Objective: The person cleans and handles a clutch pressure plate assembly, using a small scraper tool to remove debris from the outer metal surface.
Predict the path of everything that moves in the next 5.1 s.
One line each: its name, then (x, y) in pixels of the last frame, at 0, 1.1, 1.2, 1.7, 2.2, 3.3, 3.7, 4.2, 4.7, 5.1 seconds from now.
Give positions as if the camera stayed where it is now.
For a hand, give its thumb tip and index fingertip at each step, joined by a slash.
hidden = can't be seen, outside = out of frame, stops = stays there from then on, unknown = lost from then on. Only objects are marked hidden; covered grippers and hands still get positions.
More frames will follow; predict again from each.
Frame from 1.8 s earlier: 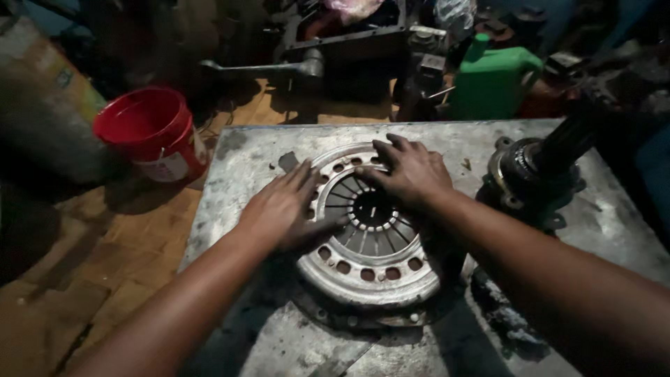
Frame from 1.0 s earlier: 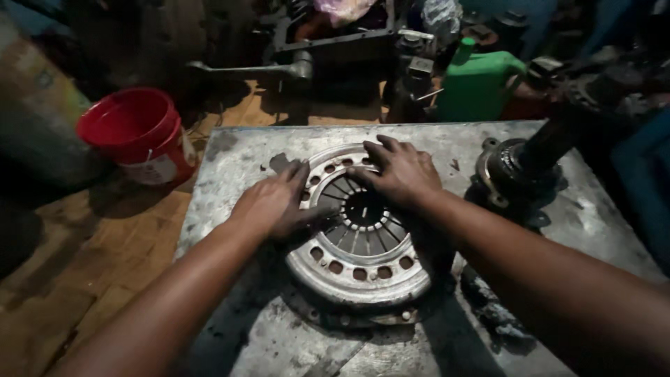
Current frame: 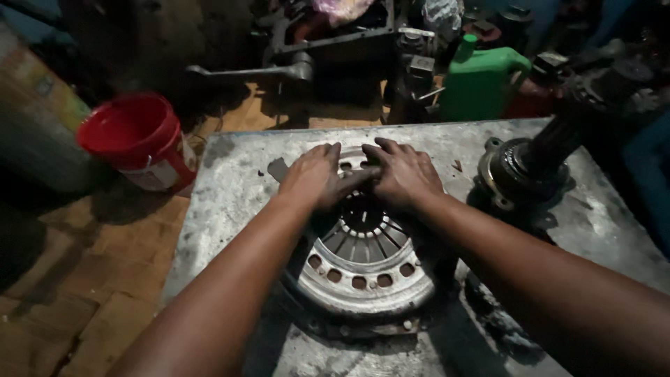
left hand: (377, 169)/(332, 139) (321, 261)/(274, 204) (328, 243)/(282, 186) (363, 204)/(331, 147) (368, 210)/(349, 144) (386, 178)/(359, 145) (360, 171)/(315, 151) (338, 179)/(298, 157) (342, 197)/(307, 160) (349, 205)/(307, 147)
right hand: (361, 180)/(364, 143) (347, 173)/(367, 142) (346, 175)/(367, 144) (352, 176)/(371, 144) (354, 175)/(370, 143) (379, 154)/(397, 107) (376, 153)/(390, 116) (370, 152)/(384, 125) (373, 153)/(382, 132) (371, 152)/(380, 134)

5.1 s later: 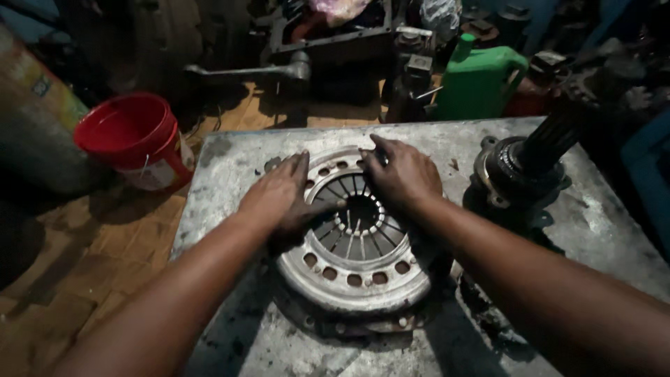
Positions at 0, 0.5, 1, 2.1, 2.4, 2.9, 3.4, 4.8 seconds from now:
left hand: (342, 206)/(300, 148) (321, 230)/(280, 175) (311, 263)/(281, 197) (325, 231)/(288, 173) (358, 190)/(315, 144) (323, 218)/(282, 172) (348, 206)/(306, 150) (381, 192)/(338, 139)

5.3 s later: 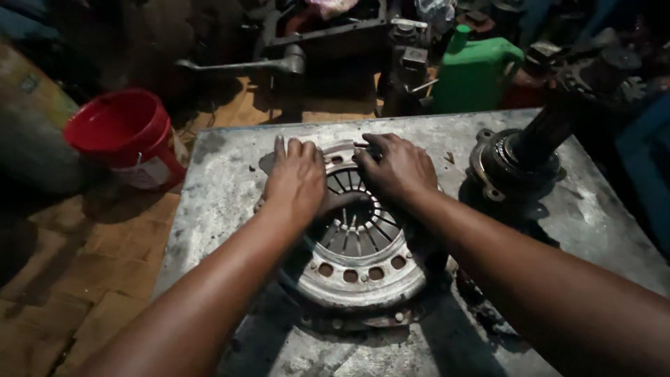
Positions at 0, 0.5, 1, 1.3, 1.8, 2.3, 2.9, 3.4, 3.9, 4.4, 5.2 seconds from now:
left hand: (344, 189)/(315, 148) (364, 174)/(321, 134) (346, 199)/(300, 149) (353, 196)/(312, 147) (371, 174)/(332, 135) (325, 228)/(284, 166) (320, 221)/(285, 165) (372, 187)/(331, 137) (342, 216)/(311, 160) (327, 226)/(293, 165) (328, 234)/(284, 178)

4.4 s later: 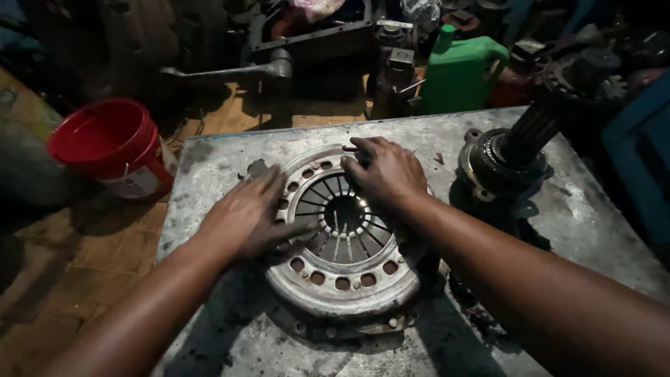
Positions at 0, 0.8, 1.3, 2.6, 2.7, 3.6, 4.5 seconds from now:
left hand: (312, 231)/(277, 170) (313, 240)/(268, 184) (316, 251)/(268, 189) (295, 273)/(262, 194) (289, 290)/(261, 208) (302, 248)/(280, 196) (290, 234)/(282, 186)

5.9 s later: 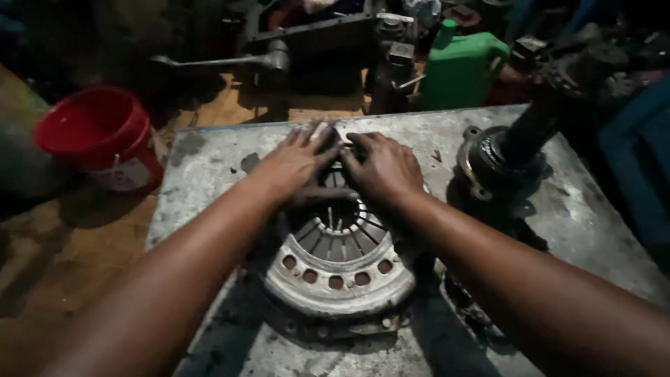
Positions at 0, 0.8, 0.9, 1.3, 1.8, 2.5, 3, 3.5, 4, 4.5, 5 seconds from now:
left hand: (348, 202)/(342, 138) (340, 186)/(300, 144) (345, 178)/(300, 150) (322, 181)/(283, 167) (324, 205)/(302, 146) (312, 225)/(275, 155) (313, 215)/(272, 154) (276, 281)/(240, 201) (275, 307)/(253, 225) (294, 266)/(263, 195) (293, 311)/(258, 220)
right hand: (342, 156)/(351, 138) (337, 143)/(357, 124) (337, 148)/(355, 125) (336, 144)/(349, 136) (335, 141)/(350, 136) (334, 146)/(347, 139) stops

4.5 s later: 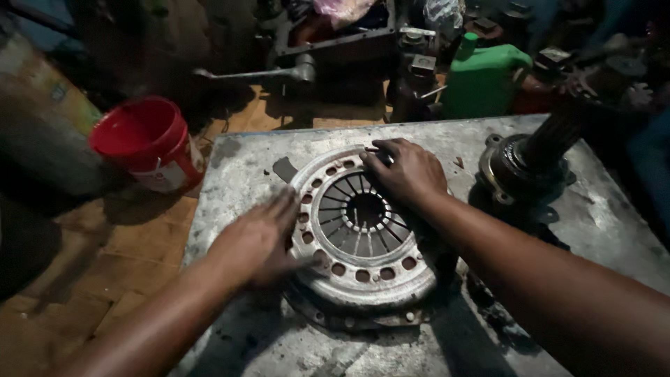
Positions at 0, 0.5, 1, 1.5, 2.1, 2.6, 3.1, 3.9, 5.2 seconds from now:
round metal clutch pressure plate: (365, 222) (364, 222) (365, 222) (364, 225) (372, 223) (369, 221) (372, 223) (389, 229) (393, 222)
left hand: (326, 265)/(296, 198) (325, 306)/(293, 221) (300, 328)/(310, 255) (306, 326)/(321, 285) (272, 164)/(273, 165) (299, 197)/(296, 172) (309, 184)/(304, 181) (327, 195)/(301, 183) (339, 178)/(318, 173)
right hand: (362, 156)/(377, 145) (365, 157)/(378, 145) (365, 156)/(378, 145) (363, 158)/(376, 146) (331, 292)/(306, 262) (365, 299)/(345, 279) (393, 156)/(379, 132) (417, 156)/(410, 144) (361, 160)/(358, 143)

